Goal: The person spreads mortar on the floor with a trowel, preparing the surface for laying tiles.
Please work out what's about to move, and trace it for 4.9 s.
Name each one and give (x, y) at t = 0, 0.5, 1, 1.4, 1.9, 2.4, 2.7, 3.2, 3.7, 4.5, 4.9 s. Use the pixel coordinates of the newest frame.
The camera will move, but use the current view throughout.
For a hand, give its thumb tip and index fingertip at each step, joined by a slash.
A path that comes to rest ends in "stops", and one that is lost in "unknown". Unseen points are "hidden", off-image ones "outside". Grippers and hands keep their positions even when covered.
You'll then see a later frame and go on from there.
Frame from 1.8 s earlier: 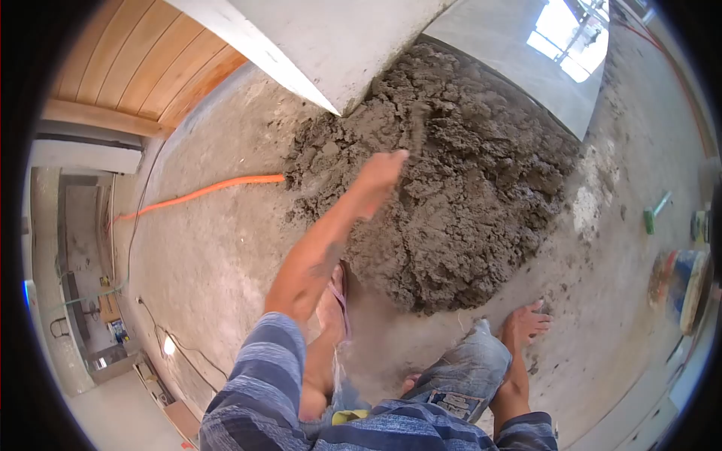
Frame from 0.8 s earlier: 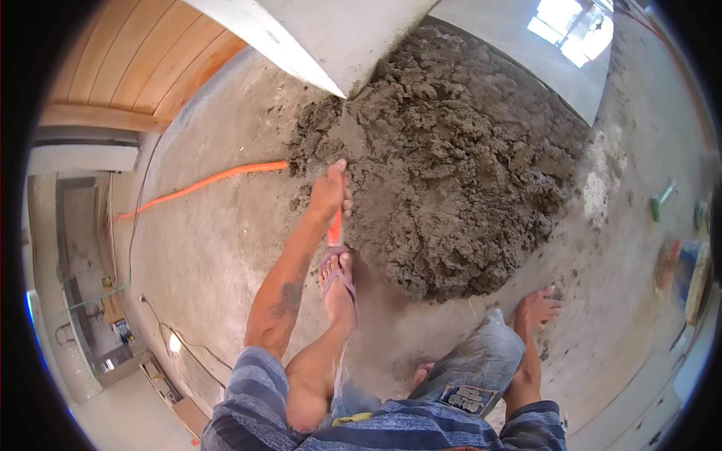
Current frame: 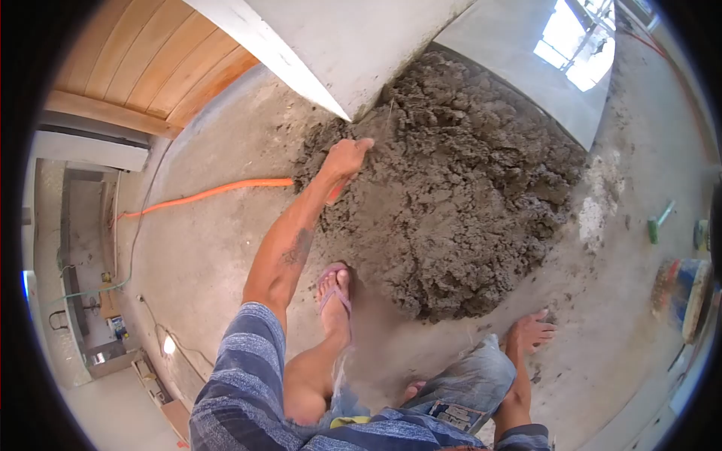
trowel with orange handle: (368, 147) (325, 178) (309, 151) (310, 149) (301, 177) (303, 216) (322, 230) (421, 253) (477, 313) (401, 319) (345, 307)
left hand: (371, 141)/(360, 165) (321, 184)/(316, 204) (300, 161)/(288, 169) (307, 155)/(297, 173) (306, 167)/(305, 187) (300, 217)/(302, 237) (326, 252)/(312, 245) (414, 283)/(398, 269) (475, 334)/(460, 324) (405, 338)/(393, 330) (348, 335)/(332, 335)
right hand: (544, 311)/(556, 328) (545, 312)/(555, 329) (545, 311)/(556, 329) (546, 311)/(556, 329) (545, 311)/(555, 329) (543, 313)/(557, 327) (545, 311)/(555, 328) (539, 312)/(556, 321) (546, 330)/(564, 327) stops

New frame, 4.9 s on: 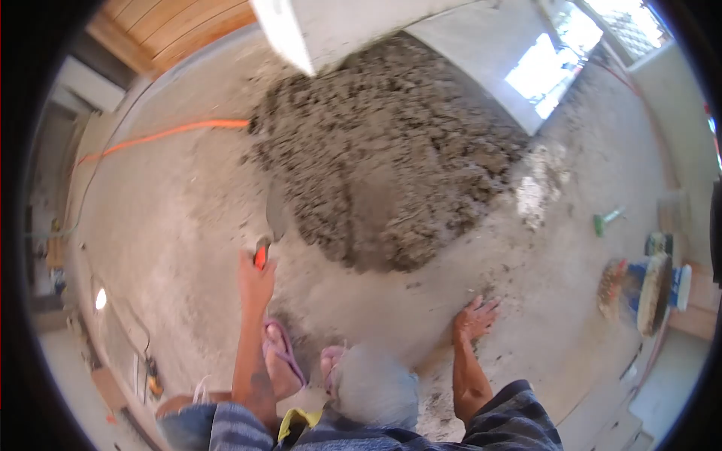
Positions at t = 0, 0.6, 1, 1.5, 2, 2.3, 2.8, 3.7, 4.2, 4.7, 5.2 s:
trowel with orange handle: (270, 231) (348, 250) (328, 244) (313, 196) (278, 186) (278, 166) (260, 142) (290, 116) (273, 117) (290, 97) (282, 97)
left hand: (268, 262)/(252, 260) (349, 246)/(355, 265) (325, 256)/(328, 268) (311, 196)/(320, 211) (274, 180)/(285, 196) (279, 164)/(288, 181) (258, 132)/(261, 147) (288, 99)/(292, 112) (274, 105)/(276, 118) (289, 86)/(290, 97) (271, 120)/(263, 120)

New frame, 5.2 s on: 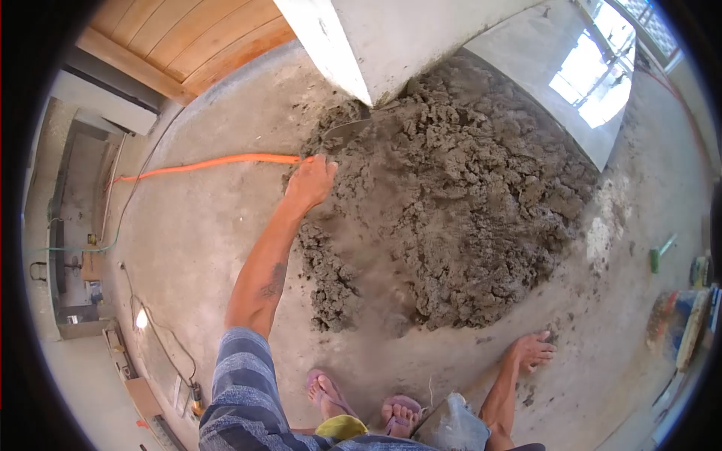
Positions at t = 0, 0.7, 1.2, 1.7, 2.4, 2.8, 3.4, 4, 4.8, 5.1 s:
trowel with orange handle: (341, 138) (320, 140) (328, 168) (320, 140) (326, 126) (306, 161) (273, 185) (294, 180) (343, 152) (400, 127)
left hand: (330, 167)/(319, 165) (321, 162)/(308, 164) (321, 194)/(310, 193) (310, 166)/(299, 160) (315, 150)/(308, 143) (290, 191)/(282, 180) (277, 213)/(264, 207) (294, 205)/(285, 201) (341, 182)/(329, 178) (388, 155)/(376, 152)

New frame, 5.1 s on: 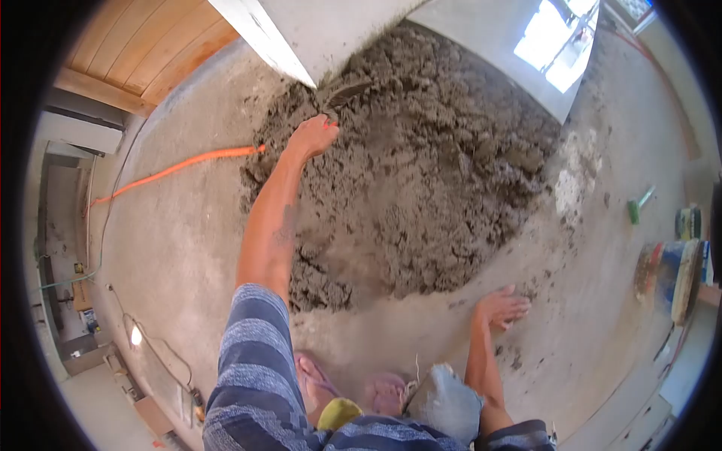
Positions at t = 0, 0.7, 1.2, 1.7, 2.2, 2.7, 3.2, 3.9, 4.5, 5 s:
trowel with orange handle: (341, 101) (304, 198) (238, 246) (312, 300) (269, 207) (253, 128) (285, 164) (274, 119) (266, 140) (310, 188)
left hand: (331, 130)/(321, 130) (302, 217)/(293, 213) (244, 246)/(253, 259) (331, 301)/(325, 311) (283, 208)/(275, 223) (262, 151)/(256, 152) (275, 203)/(267, 194) (268, 146)/(260, 147) (262, 177)/(255, 171) (306, 227)/(298, 222)

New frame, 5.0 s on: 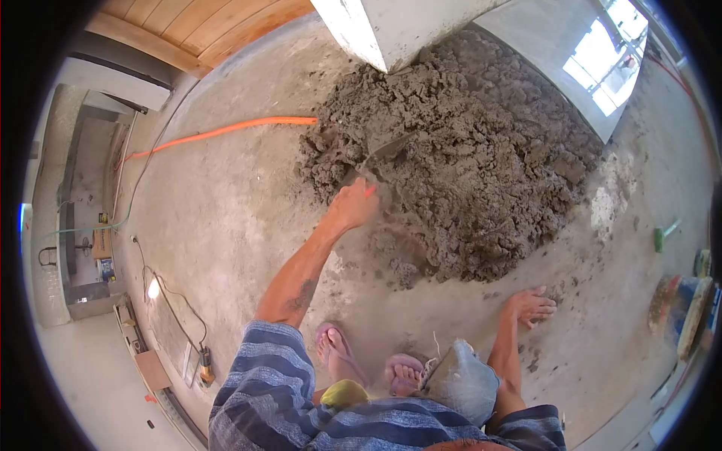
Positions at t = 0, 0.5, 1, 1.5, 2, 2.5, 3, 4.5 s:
trowel with orange handle: (378, 161) (352, 107) (351, 148) (424, 185) (492, 279) (488, 230) (434, 179) (488, 274)
left hand: (369, 197)/(360, 192) (348, 131)/(337, 129) (361, 169)/(347, 164) (416, 208)/(405, 193) (484, 300)/(466, 288) (478, 260)/(456, 249) (429, 208)/(407, 201) (466, 287)/(460, 274)

